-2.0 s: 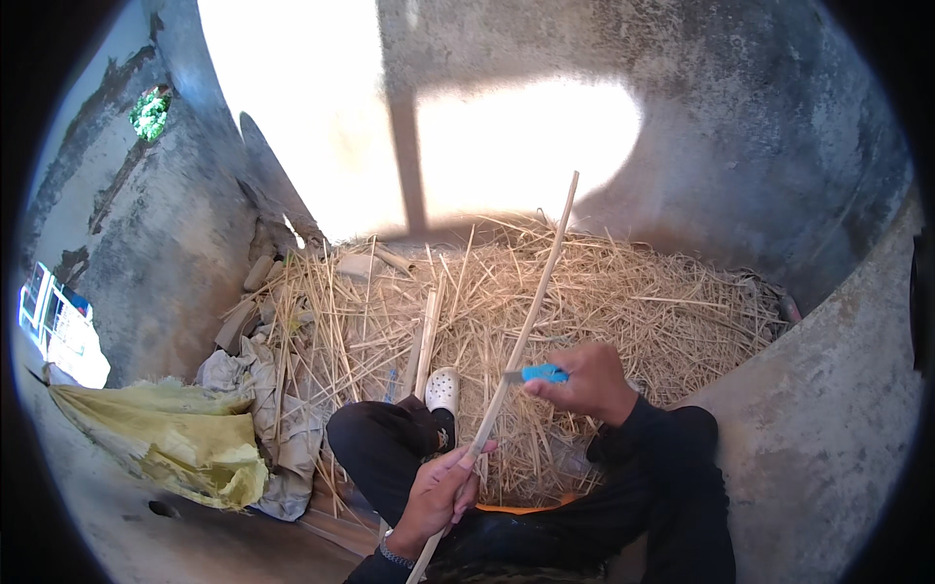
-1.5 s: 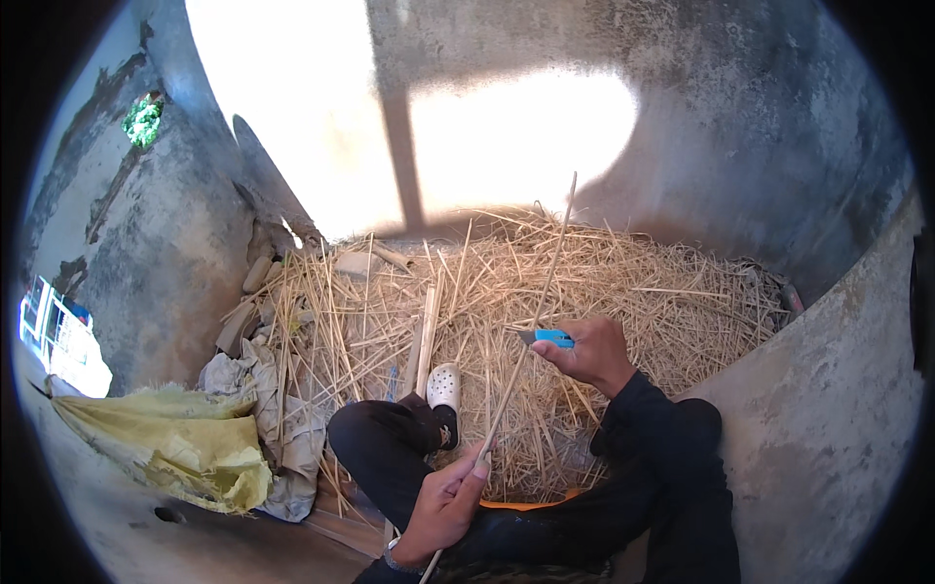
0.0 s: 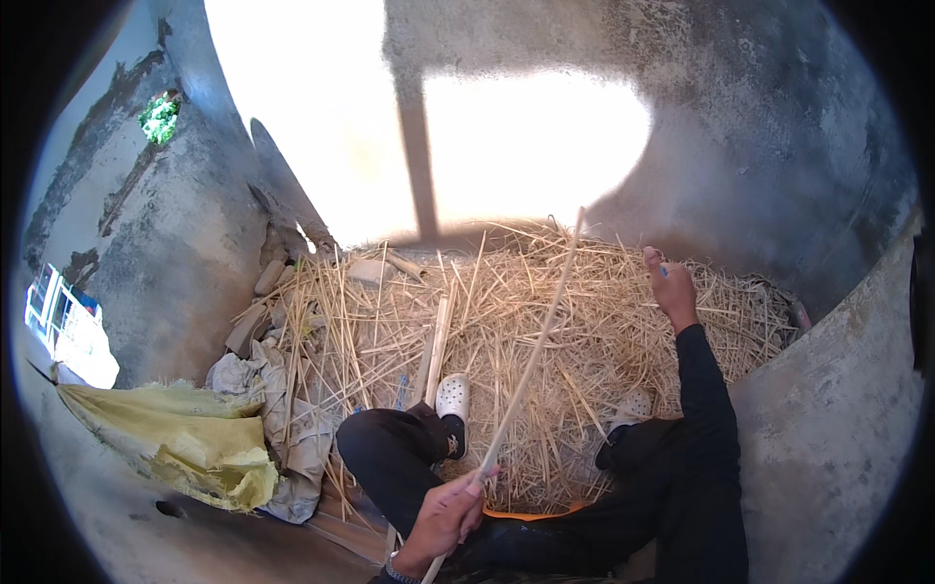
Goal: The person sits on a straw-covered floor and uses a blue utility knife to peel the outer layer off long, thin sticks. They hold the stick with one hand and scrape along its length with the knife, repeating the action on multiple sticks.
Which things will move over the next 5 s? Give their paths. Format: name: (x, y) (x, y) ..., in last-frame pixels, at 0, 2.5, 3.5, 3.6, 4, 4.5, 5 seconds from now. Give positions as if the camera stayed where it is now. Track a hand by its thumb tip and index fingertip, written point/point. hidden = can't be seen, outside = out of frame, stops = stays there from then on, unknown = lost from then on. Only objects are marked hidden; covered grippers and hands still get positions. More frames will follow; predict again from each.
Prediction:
long thin bamboo strip: (516, 404) (514, 392) (517, 404) (514, 407) (578, 411) (506, 393) (519, 402)
blue utility knife: (662, 270) (641, 251) (563, 343) (571, 328) (657, 256) (560, 356) (562, 345)
left hand: (477, 487)/(498, 471) (470, 485)/(492, 483) (491, 480)/(507, 472) (491, 484)/(507, 476) (517, 521)/(530, 514) (477, 455)/(500, 463) (490, 469)/(509, 476)
right hand: (646, 253)/(662, 289) (628, 237)/(643, 271) (544, 364)/(585, 360) (552, 347)/(590, 347) (653, 247)/(668, 270) (548, 366)/(581, 366) (546, 355)/(583, 359)

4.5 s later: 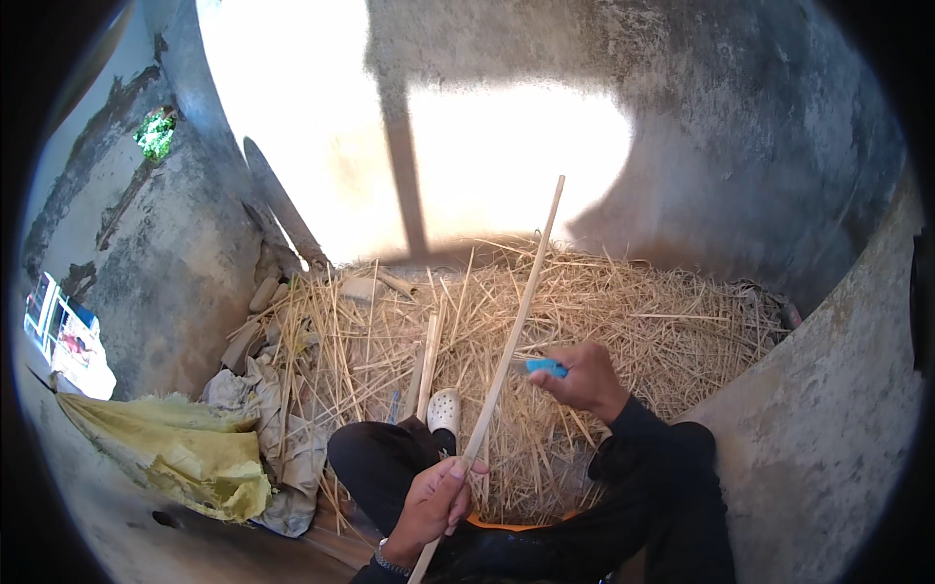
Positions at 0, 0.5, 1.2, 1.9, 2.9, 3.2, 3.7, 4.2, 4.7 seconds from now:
long thin bamboo strip: (491, 403) (503, 412) (491, 410) (506, 420) (488, 396) (520, 380) (563, 399) (492, 399) (518, 411)
blue utility knife: (545, 366) (548, 356) (526, 397) (570, 324) (697, 307) (621, 266) (681, 275) (528, 388) (578, 312)
left hand: (462, 463)/(485, 471) (474, 476)/(495, 483) (470, 471)/(487, 476) (473, 495)/(491, 500) (456, 528)/(473, 535) (466, 505)/(480, 511) (481, 531)/(495, 537) (470, 462)/(480, 440) (483, 483)/(496, 459)
right hand: (532, 376)/(567, 376) (531, 365)/(570, 370) (507, 413)/(549, 400) (554, 329)/(590, 334) (662, 264)/(670, 299) (610, 258)/(622, 282) (666, 253)/(676, 290) (511, 393)/(553, 386) (544, 336)/(579, 349)

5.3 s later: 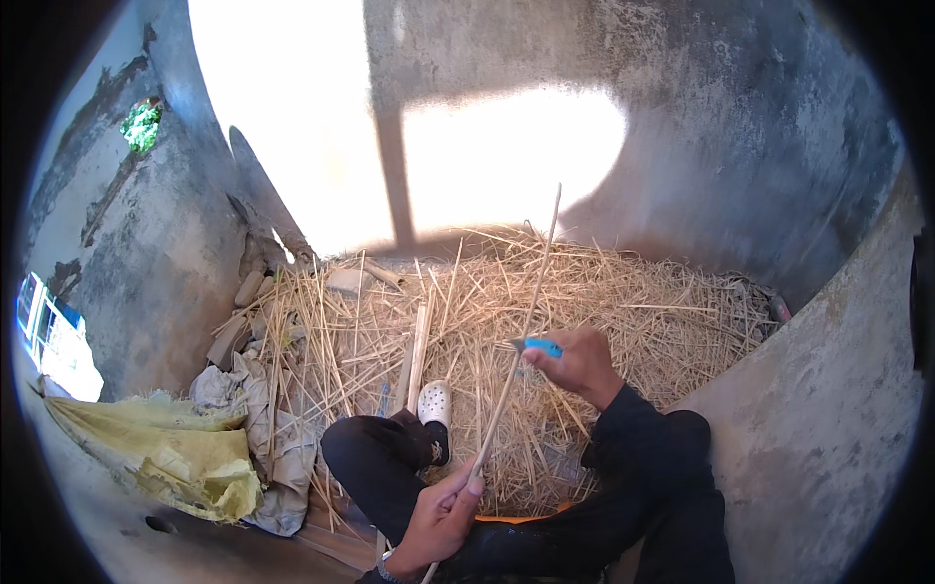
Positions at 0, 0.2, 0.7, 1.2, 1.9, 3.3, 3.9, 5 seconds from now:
long thin bamboo strip: (503, 400) (502, 399) (506, 416) (571, 413) (481, 404) (584, 414) (490, 402) (513, 414)
blue utility knife: (542, 346) (541, 361) (550, 337) (637, 258) (527, 358) (671, 257) (540, 343) (571, 301)
left hand: (481, 484)/(487, 456) (481, 486)/(489, 458) (490, 508)/(488, 472) (503, 549)/(512, 525) (465, 467)/(460, 437) (483, 542)/(487, 517) (467, 476)/(472, 451) (479, 502)/(481, 472)
right hand: (523, 355)/(554, 357) (527, 366)/(555, 369) (537, 339)/(567, 350) (628, 244)/(642, 275) (504, 381)/(542, 378) (651, 250)/(665, 283) (516, 377)/(555, 371) (544, 326)/(572, 340)

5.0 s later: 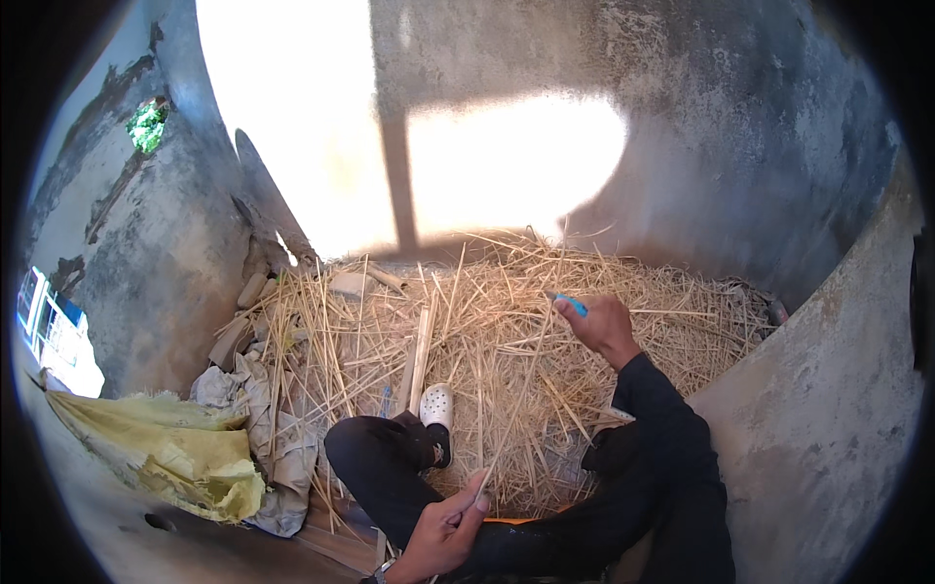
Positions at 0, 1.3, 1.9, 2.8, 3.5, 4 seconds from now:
long thin bamboo strip: (514, 413) (499, 386) (510, 400) (562, 399) (496, 381) (497, 399)
blue utility knife: (571, 304) (527, 382) (562, 306) (624, 267) (510, 428) (518, 402)
left hand: (481, 500)/(483, 471) (467, 460)/(487, 442) (488, 483)/(498, 456) (500, 523)/(514, 507) (457, 457)/(474, 473) (467, 467)/(475, 488)
right hand: (544, 328)/(571, 342) (521, 376)/(554, 373) (544, 320)/(578, 329) (625, 255)/(642, 282) (498, 434)/(536, 415) (507, 407)/(544, 398)

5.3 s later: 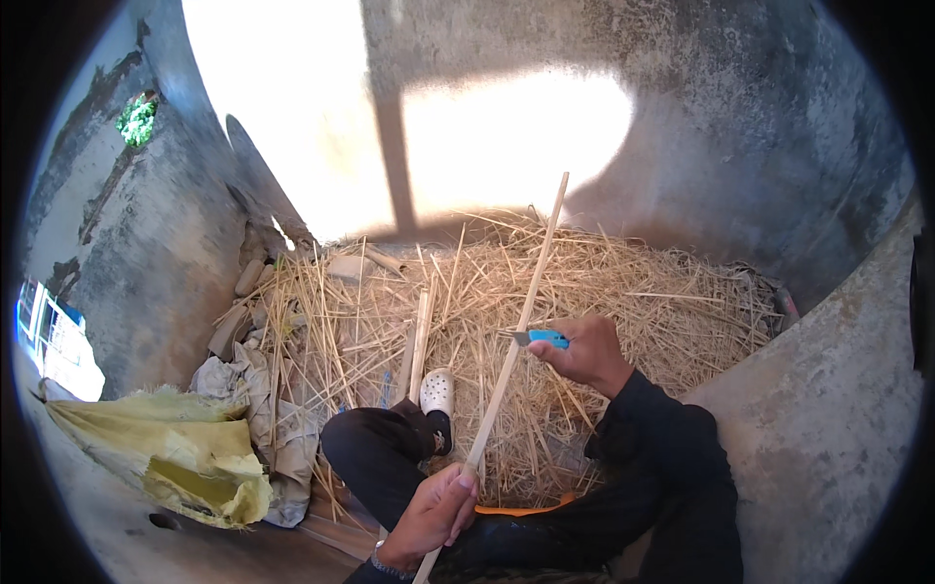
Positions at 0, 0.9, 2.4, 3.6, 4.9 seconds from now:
long thin bamboo strip: (501, 387) (502, 392) (495, 367) (504, 385) (408, 175)
blue utility knife: (546, 339) (537, 374) (592, 281) (548, 348) (604, 293)
left hand: (466, 469)/(476, 492) (468, 479)/(480, 497) (457, 483)/(467, 498) (470, 480)/(480, 498) (464, 270)/(472, 265)
right hand: (522, 368)/(561, 361) (511, 406)/(554, 386) (572, 285)/(596, 306) (528, 363)/(572, 355) (582, 283)/(601, 311)

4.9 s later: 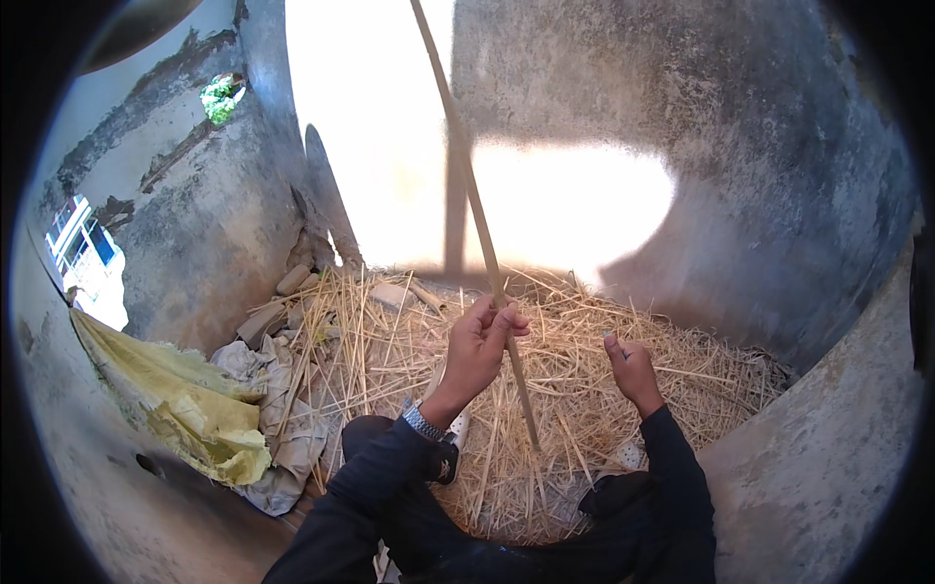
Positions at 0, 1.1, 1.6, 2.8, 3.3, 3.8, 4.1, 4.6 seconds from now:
long thin bamboo strip: (481, 222) (512, 399) (567, 420) (572, 436) (512, 407) (516, 425) (526, 432) (517, 427)
blue utility knife: (622, 352) (656, 342) (662, 333) (670, 329) (544, 414) (537, 427) (569, 374) (650, 331)
left hand: (512, 308)/(518, 306) (419, 472)/(401, 450) (423, 516)/(409, 518) (516, 475)/(528, 468) (513, 441)/(519, 450) (516, 452)/(519, 462) (527, 465)/(527, 476) (505, 459)/(516, 470)
right hand: (604, 340)/(617, 368) (646, 328)/(636, 350) (656, 315)/(645, 338) (665, 313)/(652, 336) (533, 418)/(565, 421) (517, 439)/(562, 430) (547, 390)/(585, 391) (638, 322)/(648, 353)

